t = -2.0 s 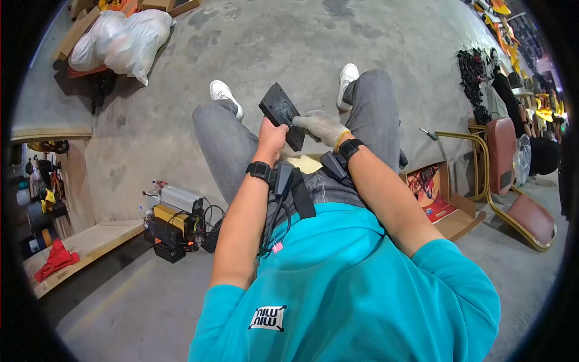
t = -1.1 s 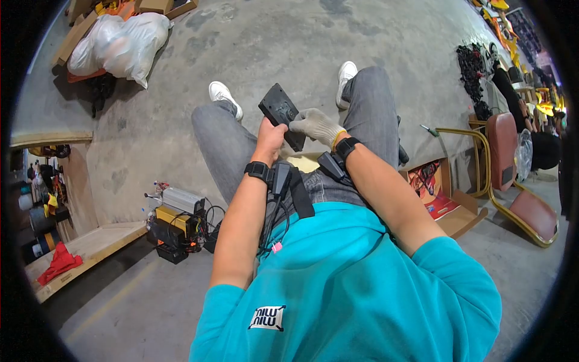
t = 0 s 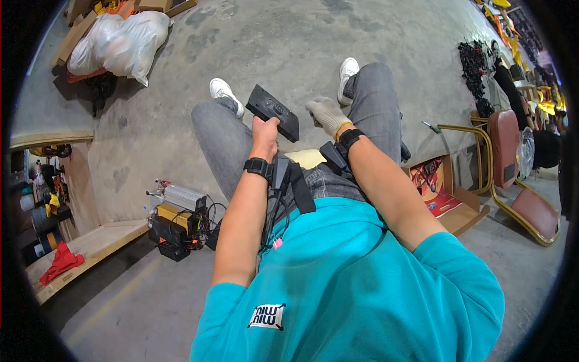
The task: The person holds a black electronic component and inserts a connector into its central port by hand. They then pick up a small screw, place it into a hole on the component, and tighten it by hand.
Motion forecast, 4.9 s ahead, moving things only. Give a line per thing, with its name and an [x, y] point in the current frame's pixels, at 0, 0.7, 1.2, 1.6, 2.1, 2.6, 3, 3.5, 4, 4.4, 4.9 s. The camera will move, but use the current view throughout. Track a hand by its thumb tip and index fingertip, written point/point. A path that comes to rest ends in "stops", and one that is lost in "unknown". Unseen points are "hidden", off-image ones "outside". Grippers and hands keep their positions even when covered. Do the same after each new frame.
black rectangular electronic component: [273, 113] [273, 115] [279, 111] [283, 113] stops
black multi-pin connector with wires: [277, 110] [277, 111] [285, 111] [287, 114] stops
left hand: [278, 118]/[277, 108] [275, 119]/[275, 114] [277, 116]/[277, 108] [270, 104]/[275, 103] [267, 102]/[276, 101] [274, 106]/[279, 104] [280, 111]/[283, 107] [276, 116]/[282, 108] [278, 119]/[281, 111] [273, 115]/[283, 111] [272, 111]/[285, 109]
right hand: [306, 106]/[308, 113] [308, 108]/[304, 108] [295, 111]/[298, 109] [299, 105]/[301, 113] [300, 98]/[301, 109] [300, 104]/[303, 113] stops

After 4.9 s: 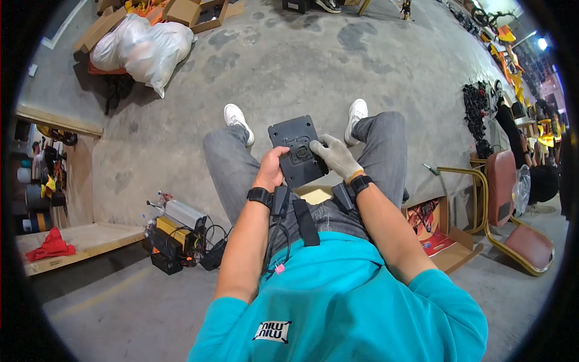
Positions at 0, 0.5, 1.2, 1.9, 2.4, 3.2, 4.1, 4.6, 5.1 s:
black multi-pin connector with wires: [302, 152] [303, 151] [303, 150] [302, 152] [304, 154] [305, 158] [316, 147] [317, 142] [314, 140]
left hand: [286, 146]/[298, 145] [284, 147]/[296, 145] [284, 145]/[296, 144] [287, 143]/[297, 142] [292, 146]/[295, 144] [293, 145]/[302, 147] [289, 141]/[297, 143] [278, 136]/[293, 138] [270, 135]/[290, 135]
right hand: [314, 144]/[317, 144] [315, 143]/[317, 143] [316, 143]/[318, 141] [314, 144]/[315, 141] [314, 145]/[317, 139] [304, 165]/[305, 146] [318, 157]/[320, 139] [320, 150]/[321, 135] [318, 145]/[321, 134]

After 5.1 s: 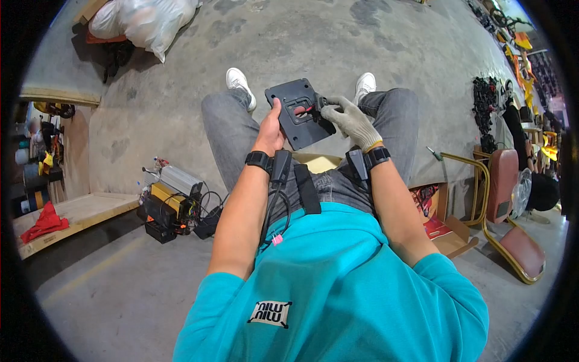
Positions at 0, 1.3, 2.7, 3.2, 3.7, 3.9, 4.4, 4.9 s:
black multi-pin connector with wires: [321, 106] [304, 105] [311, 115] [312, 115] [311, 117] stops
left hand: [274, 97]/[295, 100] [289, 111]/[292, 102] [295, 113]/[300, 107] stops
right hand: [326, 112]/[329, 101] [323, 114]/[324, 101] [325, 107]/[324, 106] [325, 107]/[325, 109] stops

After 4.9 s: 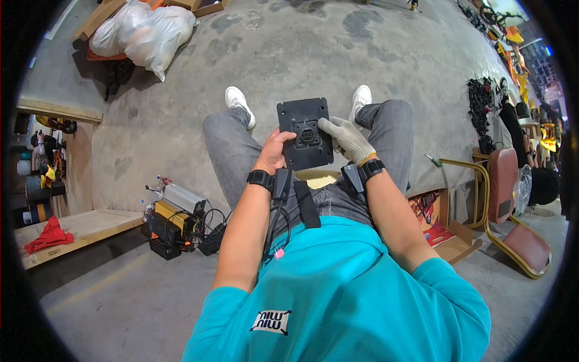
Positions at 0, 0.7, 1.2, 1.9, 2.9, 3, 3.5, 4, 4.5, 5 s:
black rectangular electronic component: [306, 134] [307, 137] [307, 136] [305, 114] [356, 81] [359, 80] [352, 81] [324, 93] [295, 128] [299, 136]
black multi-pin connector with wires: [307, 136] [309, 139] [310, 137] [307, 113] [365, 81] [369, 80] [361, 80] [330, 94] [297, 128] [301, 136]
left hand: [295, 133]/[299, 126] [297, 133]/[301, 126] [299, 135]/[304, 127] [294, 114]/[295, 106] [276, 105]/[286, 107] [283, 115]/[291, 117] [300, 139]/[304, 137] [269, 121]/[279, 124] [289, 127]/[294, 124] [292, 135]/[297, 130]
right hand: [322, 120]/[321, 129] [319, 124]/[322, 134] [318, 125]/[323, 134] [322, 118]/[320, 126] [370, 94]/[367, 96] [373, 94]/[370, 94] [367, 95]/[363, 97] [342, 103]/[339, 103] [312, 128]/[313, 129] [315, 134]/[314, 131]

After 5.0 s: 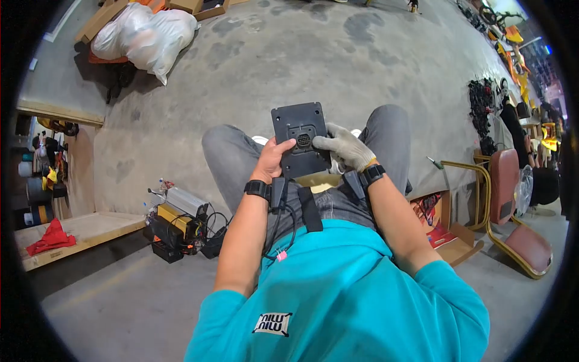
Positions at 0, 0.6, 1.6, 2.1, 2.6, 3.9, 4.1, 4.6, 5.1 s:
black rectangular electronic component: [301, 140] [300, 142] [283, 138] [260, 113] [268, 113] [265, 116] [266, 111] [266, 114] [291, 143]
black multi-pin connector with wires: [303, 140] [302, 143] [286, 135] [262, 111] [271, 114] [270, 117] [271, 113] [268, 115] [293, 143]
left hand: [294, 139]/[299, 134] [292, 139]/[296, 134] [278, 131]/[280, 126] [253, 109]/[257, 105] [262, 112]/[262, 114] [261, 116]/[260, 119] [262, 112]/[261, 115] [261, 114]/[259, 112] [285, 140]/[286, 136]
right hand: [317, 138]/[316, 135] [317, 138]/[317, 140] [341, 128]/[338, 132] [323, 91]/[324, 97] [316, 89]/[320, 93] [313, 96]/[316, 97] [318, 101]/[319, 105] [321, 95]/[322, 98] [330, 131]/[329, 130]

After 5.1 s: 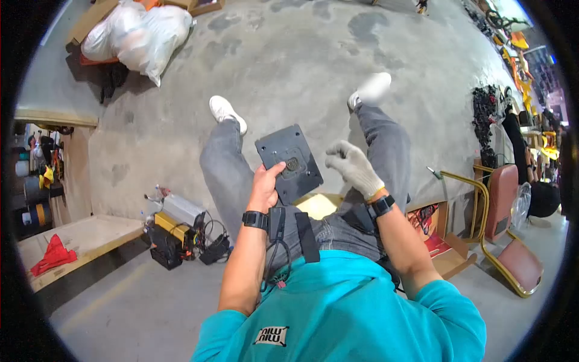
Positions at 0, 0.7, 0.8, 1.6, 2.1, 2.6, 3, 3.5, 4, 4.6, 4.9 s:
black rectangular electronic component: [289, 165] [304, 168] [305, 170] [304, 167] [304, 169] [306, 170] [307, 169] stops
black multi-pin connector with wires: [291, 165] [308, 168] [308, 170] [305, 167] [306, 169] [309, 170] stops
small screw: [327, 154] [323, 164] [321, 166] [323, 159] [324, 161] [319, 163] [317, 164] [314, 166] [309, 167] stops
left hand: [284, 163]/[284, 157] [299, 166]/[301, 161] [299, 167]/[302, 161] [294, 169]/[300, 161] [294, 169]/[299, 159] [299, 170]/[301, 160] [300, 170]/[302, 158] [302, 168]/[302, 157] [308, 172]/[306, 162] stops
right hand: [331, 158]/[330, 156] [328, 168]/[327, 163] [328, 170]/[327, 166] [330, 163]/[328, 158] [330, 165]/[328, 160] [325, 167]/[324, 161] [325, 168]/[323, 163] [320, 169]/[320, 162] [315, 170]/[315, 162] stops

